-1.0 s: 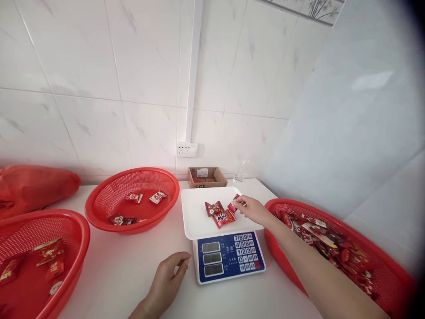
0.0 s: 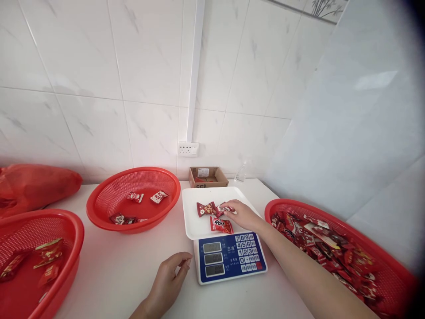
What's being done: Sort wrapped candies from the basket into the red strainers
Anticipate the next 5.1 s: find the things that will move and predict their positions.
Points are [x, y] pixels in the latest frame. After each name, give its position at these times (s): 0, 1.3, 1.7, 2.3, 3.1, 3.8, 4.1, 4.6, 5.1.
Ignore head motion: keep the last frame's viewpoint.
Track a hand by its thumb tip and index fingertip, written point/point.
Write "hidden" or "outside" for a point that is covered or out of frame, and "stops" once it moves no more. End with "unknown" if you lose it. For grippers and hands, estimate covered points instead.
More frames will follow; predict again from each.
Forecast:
red candy with round white logo: hidden hidden hidden [346, 255] [225, 207] [226, 219] stops
right hand: [225, 211]/[221, 208] [317, 255]/[323, 250] [337, 296]/[324, 268] [350, 261]/[342, 258] [227, 204]/[225, 201] [231, 211]/[229, 206] [276, 206]/[272, 206] [308, 266]/[304, 252] [293, 224]/[285, 217]

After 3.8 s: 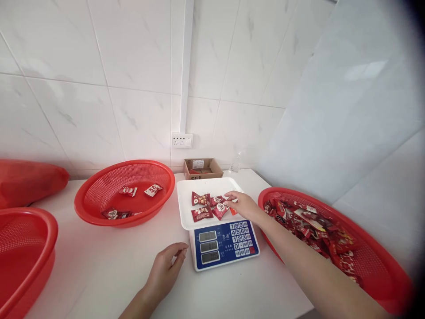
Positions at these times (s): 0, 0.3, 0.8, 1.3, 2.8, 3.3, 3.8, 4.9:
red candy with white strip label: hidden hidden hidden [286, 208] [213, 214] stops
left hand: [185, 251]/[189, 249] [186, 251]/[188, 248] [188, 254]/[188, 249] [187, 252]/[191, 249] [185, 245]/[187, 245] [183, 248]/[186, 247] [179, 238]/[179, 227] [158, 202]/[154, 188]
right hand: [226, 201]/[224, 197] [269, 194]/[266, 194] [297, 248]/[294, 236] [285, 210]/[278, 204] [247, 287]/[240, 286] unknown

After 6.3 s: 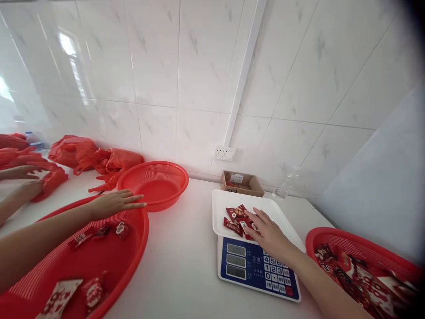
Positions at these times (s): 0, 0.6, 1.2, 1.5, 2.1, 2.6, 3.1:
red plastic strainer: [70, 261] [87, 219] stops
red plastic strainer: [154, 184] [171, 187] [176, 197] stops
dark red and gold candy: [236, 213] [236, 213] [232, 210] [225, 209] [170, 193] stops
dark red candy with white print: [231, 226] [231, 226] [231, 226] [228, 220] [221, 209] [186, 200] [186, 200]
red candy with white strip label: [245, 229] [245, 229] [245, 229] [245, 229] [245, 229] [245, 229] [250, 214]
left hand: [124, 206]/[142, 204] [188, 210]/[181, 213] [165, 240]/[173, 220] [186, 239]/[192, 225] [178, 234]/[184, 226] [180, 232]/[184, 225] [180, 231]/[184, 222]
right hand: [245, 226]/[244, 212] [237, 224]/[240, 208] [231, 227]/[229, 205] [238, 209]/[232, 208] [228, 218]/[218, 215] [225, 193]/[225, 177] [243, 213]/[243, 208]

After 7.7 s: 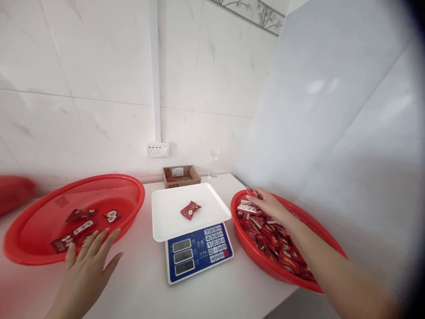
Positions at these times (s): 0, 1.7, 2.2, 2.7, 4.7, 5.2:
white and red snack packet: [249, 205] [178, 203] stops
bright red square packet: hidden hidden hidden [258, 215] [194, 220] [194, 220]
right hand: [246, 197]/[244, 194] [256, 233]/[250, 226] unknown

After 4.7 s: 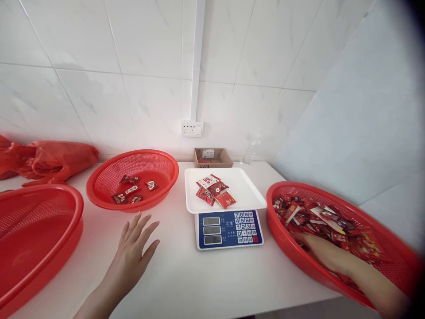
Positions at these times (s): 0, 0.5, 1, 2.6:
left hand: [154, 240]/[159, 225] [155, 241]/[159, 225] [155, 243]/[159, 226] [116, 236]/[116, 217]

